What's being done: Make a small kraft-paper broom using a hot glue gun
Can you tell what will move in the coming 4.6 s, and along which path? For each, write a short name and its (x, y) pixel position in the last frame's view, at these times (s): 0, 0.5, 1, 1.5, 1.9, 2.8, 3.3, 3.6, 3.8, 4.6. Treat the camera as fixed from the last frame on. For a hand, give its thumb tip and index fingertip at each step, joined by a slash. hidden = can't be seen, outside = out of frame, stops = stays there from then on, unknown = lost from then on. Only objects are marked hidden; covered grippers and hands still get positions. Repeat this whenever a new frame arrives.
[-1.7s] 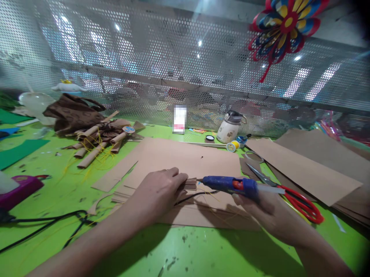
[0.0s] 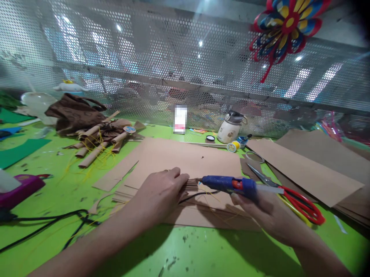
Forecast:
right hand: (236, 197)/(238, 206) (235, 197)/(235, 204) (235, 198)/(236, 206) (234, 200)/(233, 205) (233, 201)/(231, 204) (233, 203)/(228, 204) (233, 200)/(230, 203) (238, 199)/(237, 202) (238, 200)/(237, 204) (237, 201)/(236, 205)

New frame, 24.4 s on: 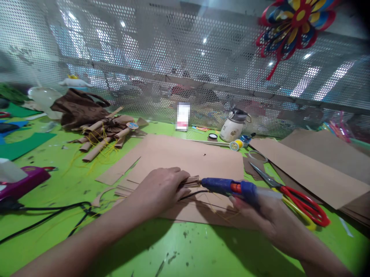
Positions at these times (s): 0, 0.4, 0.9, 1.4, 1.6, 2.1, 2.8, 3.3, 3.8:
blue hot glue gun: (231, 187) (231, 187) (235, 185) (240, 184) (237, 186) (237, 186) (234, 186) stops
left hand: (190, 187)/(187, 185) (190, 188)/(187, 186) (191, 187)/(188, 186) (190, 185)/(186, 185) (191, 187)/(187, 185) (191, 187)/(187, 184) (192, 188)/(187, 185) (192, 189)/(187, 190) (192, 190)/(187, 193)
right hand: (235, 201)/(237, 209) (235, 200)/(232, 205) (238, 198)/(242, 209) (242, 197)/(242, 208) (241, 199)/(241, 209) (240, 200)/(240, 209) stops

